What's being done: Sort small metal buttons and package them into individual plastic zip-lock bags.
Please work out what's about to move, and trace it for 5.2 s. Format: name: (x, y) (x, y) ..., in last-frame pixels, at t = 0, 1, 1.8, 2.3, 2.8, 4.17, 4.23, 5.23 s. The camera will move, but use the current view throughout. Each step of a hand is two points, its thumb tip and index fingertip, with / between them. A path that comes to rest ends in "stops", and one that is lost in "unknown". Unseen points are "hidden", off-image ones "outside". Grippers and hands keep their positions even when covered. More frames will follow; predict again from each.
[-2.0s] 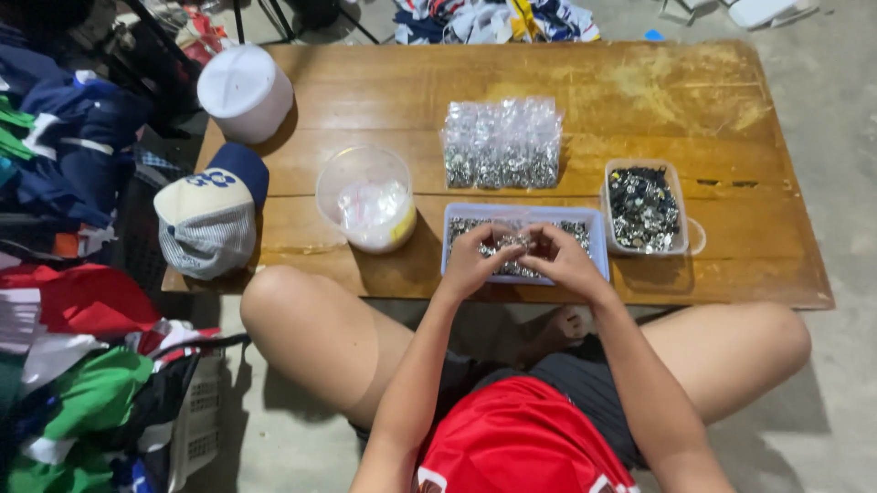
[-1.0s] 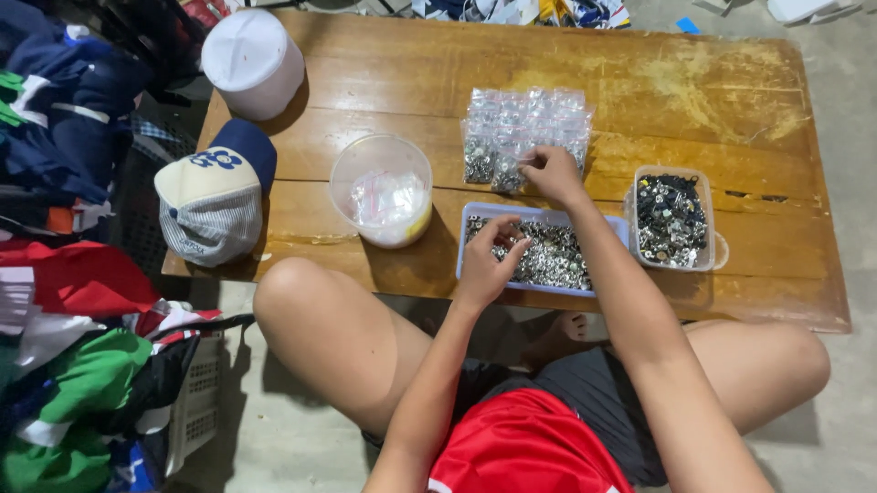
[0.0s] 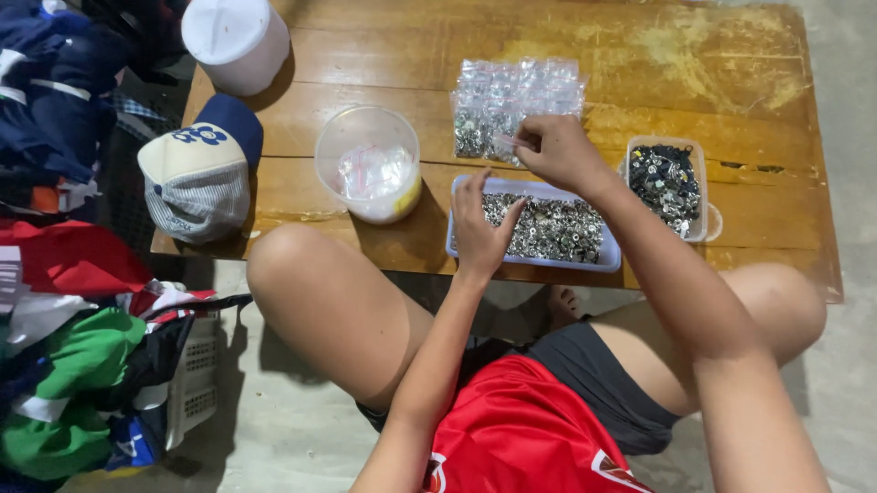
small zip-lock bag filled with metal buttons: (508, 145) (504, 197) (535, 210) (530, 218) (528, 215) (559, 161) (558, 159) (519, 159)
left hand: (524, 199)/(492, 169) (519, 199)/(507, 166) (549, 222)/(541, 190) (543, 220)/(542, 190) (539, 218)/(538, 187) unknown
right hand: (520, 148)/(518, 148) (519, 233)/(516, 227) (549, 199)/(544, 191) (542, 204)/(537, 202) (545, 207)/(535, 207) (561, 177)/(563, 138) (563, 175)/(564, 137) (525, 192)/(524, 177)

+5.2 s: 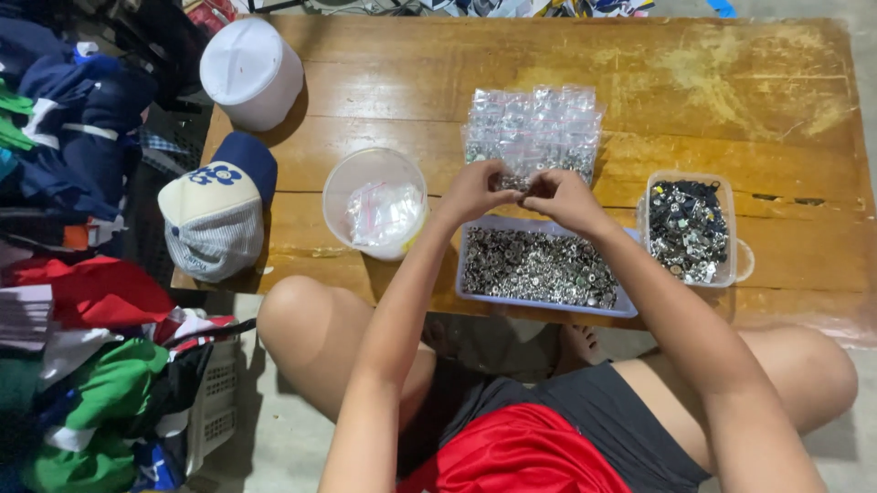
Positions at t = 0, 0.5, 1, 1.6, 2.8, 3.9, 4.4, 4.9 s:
left hand: (521, 194)/(503, 189) (511, 187)/(504, 183) (503, 177)/(490, 172) (503, 184)/(500, 178) (724, 421)/(739, 376) (498, 192)/(485, 184) (475, 203)/(465, 203) (382, 201)/(385, 179)
right hand: (523, 205)/(522, 191) (521, 210)/(530, 211) (503, 200)/(502, 197) (506, 192)/(506, 188) (520, 190)/(516, 183) (509, 194)/(503, 190) (606, 209)/(602, 198) (609, 212)/(606, 201)

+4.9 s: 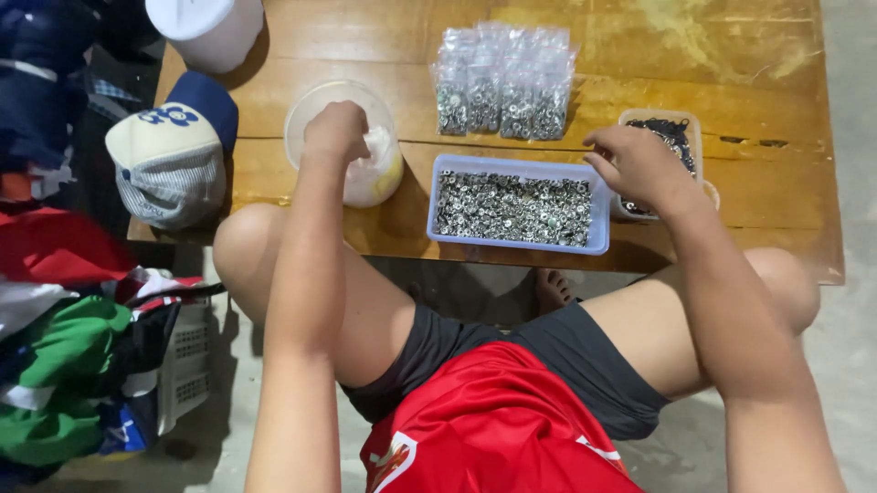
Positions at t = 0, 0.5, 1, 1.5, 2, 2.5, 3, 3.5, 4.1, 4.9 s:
small clear zip-lock bag: hidden (385, 110) (526, 178) (553, 178) (549, 188) (572, 152) (582, 152) (586, 157) (554, 202) (535, 186)
left hand: (363, 151)/(365, 129) (380, 95)/(382, 70) (519, 144)/(514, 137) (535, 191)/(561, 150) (552, 209)/(556, 148) (727, 398)/(736, 409) unknown
right hand: (590, 156)/(587, 146) (546, 185)/(538, 172) (541, 175)/(539, 160) (560, 171)/(560, 134) (563, 178)/(558, 138) (559, 161)/(559, 124) (564, 171)/(560, 137) (569, 170)/(565, 132) (561, 187)/(556, 144) (565, 164)/(558, 150)

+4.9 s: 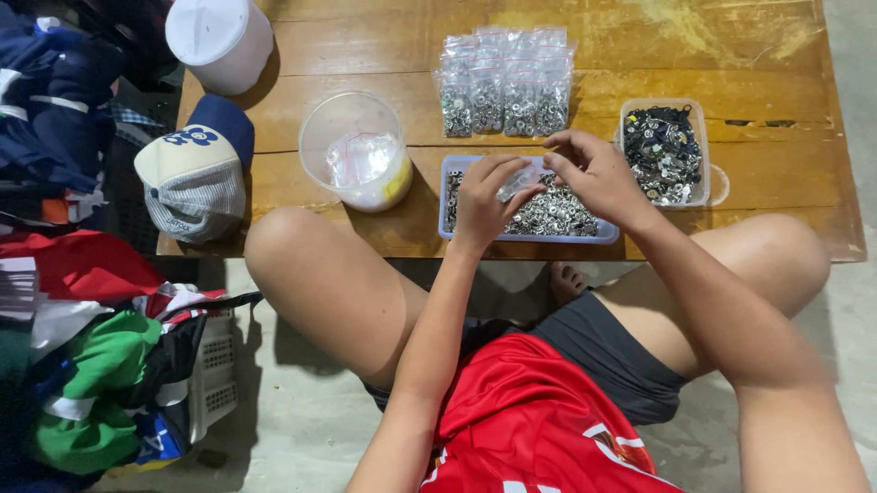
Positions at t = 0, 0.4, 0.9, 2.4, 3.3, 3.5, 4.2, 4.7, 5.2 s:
small clear zip-lock bag: (522, 179) (517, 187) (521, 191) (526, 198) (454, 167) (442, 172) (493, 177) (515, 185) (513, 188)
left hand: (542, 186)/(531, 160) (542, 185)/(530, 160) (537, 183)/(531, 180) (552, 193)/(549, 158) (458, 153)/(455, 140) (434, 151)/(436, 140) (524, 183)/(500, 142) (542, 202)/(523, 157) (542, 200)/(523, 158)
right hand: (549, 156)/(542, 143) (525, 193)/(522, 175) (524, 198)/(522, 196) (527, 184)/(527, 194) (511, 194)/(502, 184) (479, 227)/(473, 205) (550, 178)/(543, 167) (543, 170)/(531, 163) (535, 171)/(522, 167)

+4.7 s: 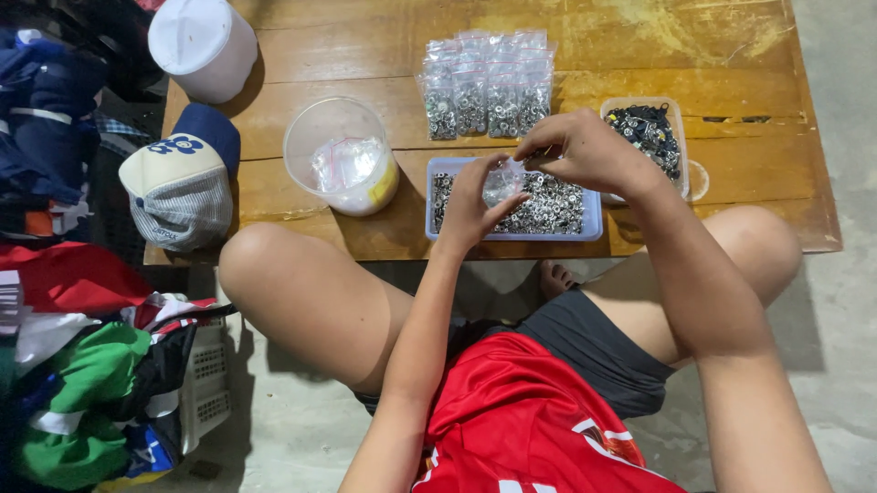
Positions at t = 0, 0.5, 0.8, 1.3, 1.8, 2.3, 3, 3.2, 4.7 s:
small clear zip-lock bag: (502, 182) (500, 185) (501, 183) (487, 176) (491, 180) (443, 172) (451, 174) (450, 172) (485, 186)
left hand: (529, 198)/(509, 154) (529, 197)/(509, 155) (527, 196)/(509, 157) (516, 185)/(495, 150) (521, 187)/(500, 151) (396, 160)/(432, 135) (429, 157)/(455, 139) (433, 159)/(452, 141) (507, 186)/(494, 169)
right hand: (528, 165)/(516, 159) (520, 167)/(507, 163) (520, 161)/(504, 154) (536, 149)/(517, 143) (531, 147)/(511, 143) (520, 229)/(521, 234) (520, 211)/(520, 179) (525, 213)/(522, 183) (546, 187)/(541, 174)

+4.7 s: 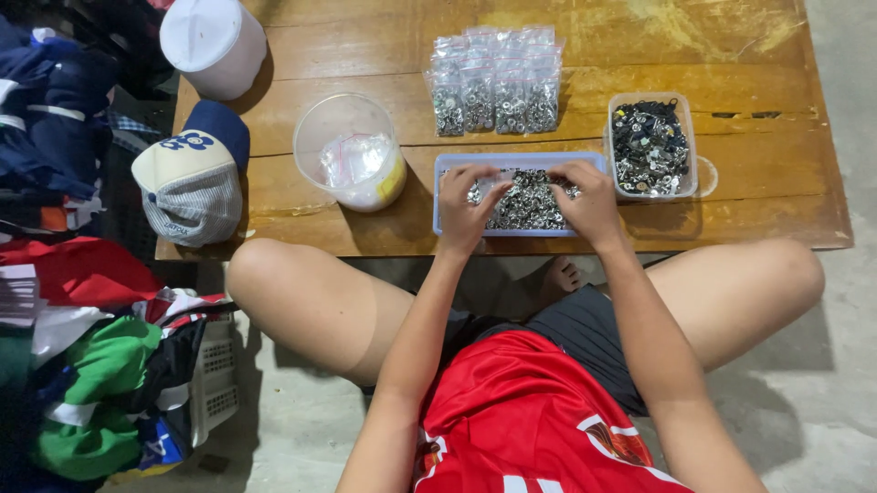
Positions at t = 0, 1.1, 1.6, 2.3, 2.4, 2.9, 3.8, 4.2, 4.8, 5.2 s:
small clear zip-lock bag: (489, 186) (488, 182) (500, 195) (498, 197) (494, 196) (490, 192) (487, 179) (501, 179) (513, 175) (508, 173)
left hand: (512, 186)/(498, 169) (513, 184)/(496, 158) (527, 213)/(518, 173) (524, 213)/(513, 174) (520, 210)/(510, 173) (514, 202)/(501, 170) (512, 188)/(484, 152) (521, 199)/(483, 145) (517, 189)/(508, 189) (512, 189)/(503, 189)
right hand: (551, 186)/(546, 174) (550, 183)/(547, 171) (549, 182)/(546, 172) (518, 179)/(514, 170) (511, 184)/(504, 180) (510, 185)/(498, 176) (505, 222)/(512, 163) (501, 202)/(496, 191) (509, 200)/(514, 168) (509, 198)/(515, 173)

